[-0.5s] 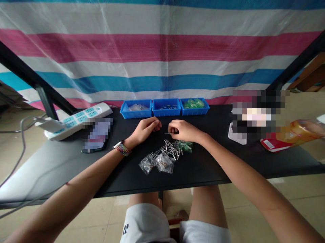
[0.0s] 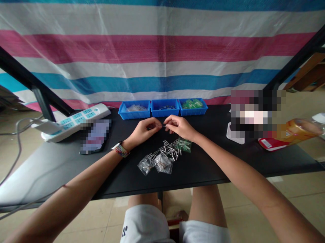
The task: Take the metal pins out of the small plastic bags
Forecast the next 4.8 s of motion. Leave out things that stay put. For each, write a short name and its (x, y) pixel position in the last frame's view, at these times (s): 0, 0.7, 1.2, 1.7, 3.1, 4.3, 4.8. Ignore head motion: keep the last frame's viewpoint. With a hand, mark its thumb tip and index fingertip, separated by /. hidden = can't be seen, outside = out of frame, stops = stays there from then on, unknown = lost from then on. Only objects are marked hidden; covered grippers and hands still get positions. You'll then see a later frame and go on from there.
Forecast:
left hand: (163, 128)/(161, 129) (162, 125)/(159, 128) (161, 122)/(159, 130) (160, 122)/(159, 130) (163, 128)/(161, 127) (160, 123)/(158, 129) (159, 122)/(158, 130)
right hand: (165, 128)/(165, 125) (164, 123)/(167, 124) (166, 121)/(170, 121) (172, 127)/(166, 130) (169, 129)/(170, 127) (165, 125)/(169, 123) (174, 111)/(173, 107)

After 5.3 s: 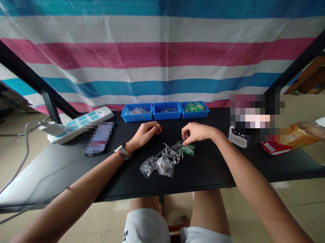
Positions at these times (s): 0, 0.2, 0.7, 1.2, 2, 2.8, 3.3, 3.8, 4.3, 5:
small green plastic bag of pins: (188, 149) (188, 149) (192, 145) (172, 125) (168, 125) (166, 124) (189, 108) (193, 107) (193, 107) hidden
left hand: (161, 125)/(161, 133) (161, 125)/(161, 133) (162, 125)/(161, 133) (165, 132)/(167, 124) (161, 126)/(160, 118) (164, 128)/(159, 132) (161, 125)/(160, 132) (162, 126)/(161, 132) stops
right hand: (184, 146)/(186, 142) (186, 142)/(188, 141) (191, 141)/(192, 140) (174, 123)/(179, 122) (167, 126)/(171, 129) (166, 127)/(167, 125) (192, 113)/(188, 108) (182, 132)/(180, 132) (184, 142)/(181, 143) (186, 143)/(183, 143)

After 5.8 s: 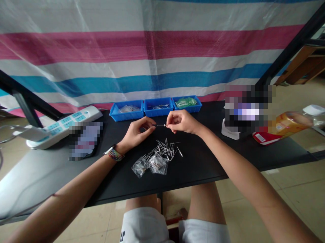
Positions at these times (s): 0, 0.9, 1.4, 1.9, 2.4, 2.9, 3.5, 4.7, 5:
metal pin: hidden hidden hidden hidden (167, 142) (170, 138) (159, 125) (158, 123) (158, 123)
left hand: (157, 128)/(155, 126) (157, 128)/(155, 126) (156, 125)/(154, 130) (153, 122)/(154, 128) (153, 123)/(154, 130) (154, 123)/(154, 130) (156, 128)/(156, 129) (156, 127)/(154, 126) (155, 125)/(153, 129)
right hand: (168, 128)/(170, 126) (159, 123)/(163, 126) (161, 125)/(164, 123) (168, 112)/(166, 106) (170, 140)/(165, 141) (175, 135)/(173, 136) (162, 126)/(162, 124) (158, 121)/(163, 124) (158, 124)/(162, 122)

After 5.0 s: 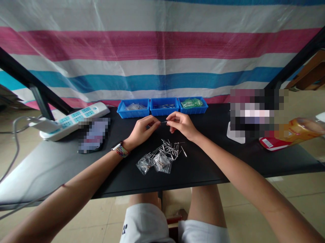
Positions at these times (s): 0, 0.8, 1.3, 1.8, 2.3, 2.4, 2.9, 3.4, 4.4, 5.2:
metal pin: hidden hidden hidden (166, 134) (163, 123) (163, 122) (163, 122) (164, 122) hidden hidden
metal pin: hidden hidden hidden hidden hidden hidden hidden hidden (168, 141) (163, 124)
right hand: (165, 123)/(168, 121) (170, 127)/(167, 129) (168, 138)/(161, 143) (171, 132)/(167, 134) (167, 125)/(167, 123) (166, 125)/(168, 122) (165, 120)/(168, 123) (166, 122)/(170, 121) (172, 141)/(169, 140) (165, 125)/(168, 124)

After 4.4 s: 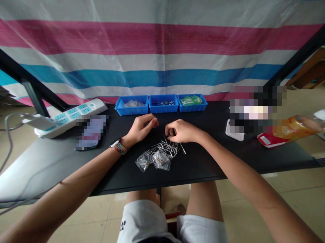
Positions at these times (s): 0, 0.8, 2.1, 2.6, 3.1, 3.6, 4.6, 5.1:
metal pin: (167, 138) (162, 121) (162, 114) (167, 114) (168, 119) (168, 124) (163, 119) (162, 119)
right hand: (171, 139)/(168, 137) (164, 123)/(167, 121) (166, 116)/(168, 114) (172, 116)/(169, 114) (172, 122)/(164, 119) (170, 125)/(171, 122) (164, 117)/(167, 120) (165, 120)/(167, 117)

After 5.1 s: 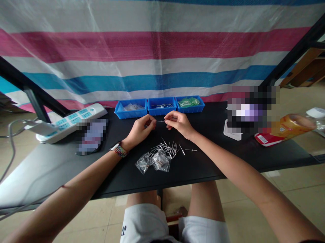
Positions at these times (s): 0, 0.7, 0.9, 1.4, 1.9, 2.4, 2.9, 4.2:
metal pin: hidden hidden hidden hidden (161, 129) (159, 124) (160, 122) hidden
left hand: (158, 121)/(154, 126) (157, 120)/(154, 127) (156, 120)/(153, 127) (157, 122)/(155, 127) (161, 129)/(159, 130) (158, 125)/(156, 127) (158, 123)/(155, 127) (155, 119)/(155, 129)
right hand: (163, 122)/(166, 120) (172, 115)/(169, 116) (166, 140)/(164, 141) (164, 133)/(166, 133) (159, 130)/(164, 129) (160, 127)/(162, 123) (162, 120)/(165, 123) (169, 122)/(169, 123)

